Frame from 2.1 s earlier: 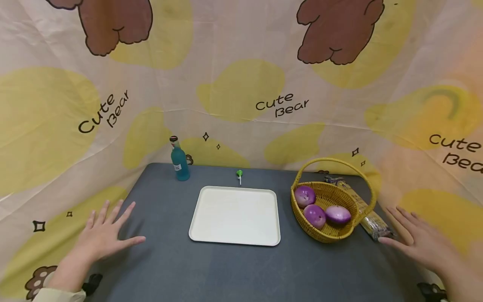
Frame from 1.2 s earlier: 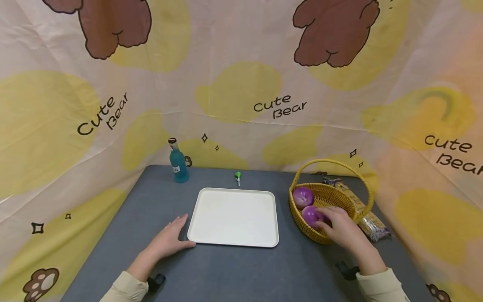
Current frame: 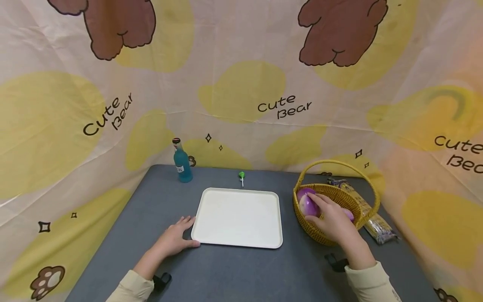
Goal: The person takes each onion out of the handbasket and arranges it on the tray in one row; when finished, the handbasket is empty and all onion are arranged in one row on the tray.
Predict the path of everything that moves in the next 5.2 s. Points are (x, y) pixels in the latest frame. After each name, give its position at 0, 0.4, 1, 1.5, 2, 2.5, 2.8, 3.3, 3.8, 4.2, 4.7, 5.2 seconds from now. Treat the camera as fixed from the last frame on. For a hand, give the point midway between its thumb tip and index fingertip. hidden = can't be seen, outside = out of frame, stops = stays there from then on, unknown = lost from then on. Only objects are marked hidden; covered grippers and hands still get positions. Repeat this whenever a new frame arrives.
purple onion: (309, 206) (269, 203) (216, 206) (212, 207) (205, 213) stops
right hand: (304, 206) (263, 204) (209, 206) (204, 208) (206, 206) (218, 198) (225, 197) (241, 194) (267, 191) (289, 192) (303, 193) (304, 195)

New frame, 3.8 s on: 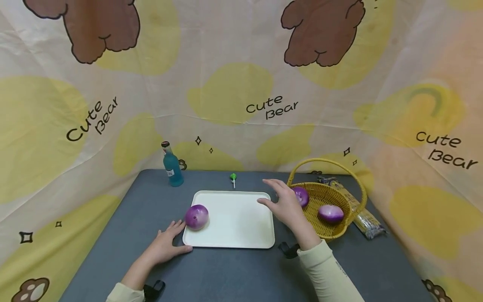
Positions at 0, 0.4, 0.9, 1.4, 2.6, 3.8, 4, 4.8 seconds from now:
purple onion: (300, 197) (300, 197) (298, 196) (298, 196) (298, 193) (259, 198) (251, 200) (227, 210)
right hand: (257, 191) (280, 192) (294, 192) (295, 194) (295, 190) (254, 196) (246, 199) (222, 208)

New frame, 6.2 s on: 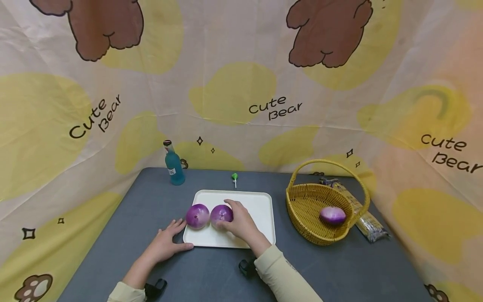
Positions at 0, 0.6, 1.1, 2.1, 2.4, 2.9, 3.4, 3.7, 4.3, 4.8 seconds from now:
flattish purple onion: (332, 216) (332, 216) (332, 216) (332, 216) (332, 216) (329, 214) (327, 213) (327, 212) (316, 198) (300, 195)
right hand: (218, 212) (229, 201) (246, 194) (287, 192) (305, 194) (317, 205) (324, 211) (323, 213) (311, 198) (296, 194)

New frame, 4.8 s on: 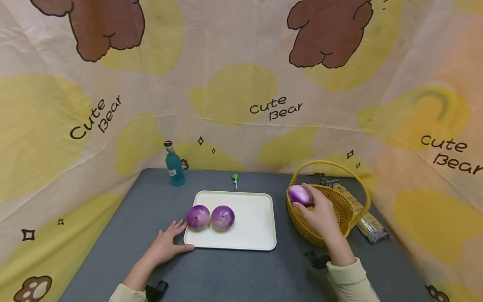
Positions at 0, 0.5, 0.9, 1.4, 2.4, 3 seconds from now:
flattish purple onion: (300, 195) (278, 199) (262, 207) (254, 212) (248, 217) hidden
right hand: (296, 195) (273, 200) (256, 207) (247, 212) (242, 217) unknown

